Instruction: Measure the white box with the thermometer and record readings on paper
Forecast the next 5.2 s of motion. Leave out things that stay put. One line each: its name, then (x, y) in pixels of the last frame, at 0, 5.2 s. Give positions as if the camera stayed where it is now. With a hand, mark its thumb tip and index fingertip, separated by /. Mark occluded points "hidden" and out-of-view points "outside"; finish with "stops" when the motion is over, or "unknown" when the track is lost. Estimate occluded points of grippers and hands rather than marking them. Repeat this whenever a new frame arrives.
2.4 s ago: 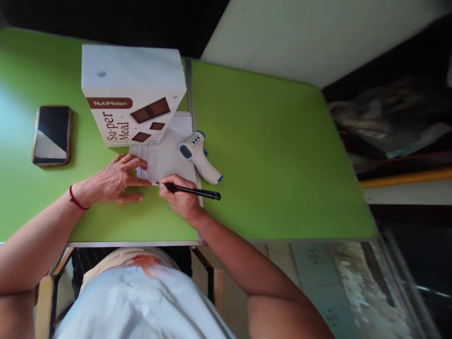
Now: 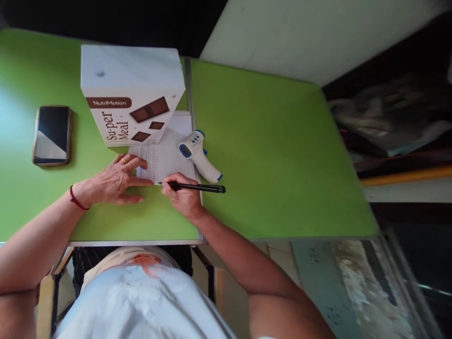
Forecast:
white Super Meal box: (131, 95) (141, 135)
black pen: (191, 186) (180, 184)
smartphone in orange-brown case: (52, 136) (110, 93)
left hand: (142, 199)/(153, 186) (105, 104)/(102, 100)
right hand: (161, 183)/(162, 188) (151, 170)/(148, 135)

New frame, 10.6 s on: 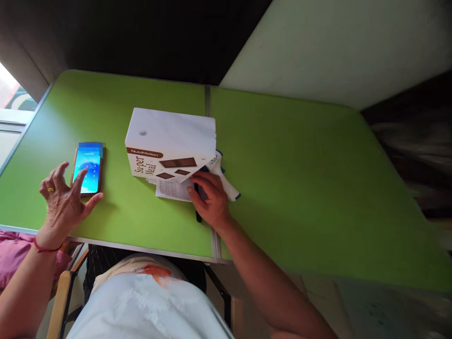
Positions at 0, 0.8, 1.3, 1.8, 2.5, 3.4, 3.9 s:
left hand: (101, 190)/(89, 171) (97, 180)/(80, 166) (100, 186)/(83, 169) (94, 179)/(74, 167) (87, 184)/(35, 151) (87, 171)/(56, 154) (80, 166)/(43, 149)
right hand: (189, 187)/(185, 181) (192, 185)/(188, 181) (193, 185)/(187, 181) (194, 185)/(189, 181) (198, 183)/(192, 180) (202, 183)/(196, 181) (202, 182)/(196, 181)

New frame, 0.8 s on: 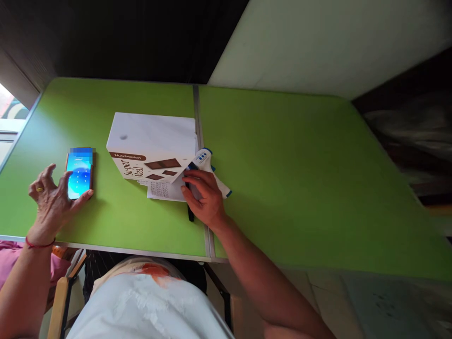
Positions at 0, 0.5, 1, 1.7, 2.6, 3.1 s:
left hand: (90, 186)/(73, 173) (93, 191)/(77, 176) (86, 185)/(68, 174) (81, 190)/(28, 160) (80, 178)/(49, 162) (72, 173)/(36, 158)
right hand: (183, 186)/(179, 182) (184, 185)/(179, 182) (185, 186)/(180, 182) (189, 184)/(183, 181) (193, 183)/(188, 181) (193, 182)/(188, 181)

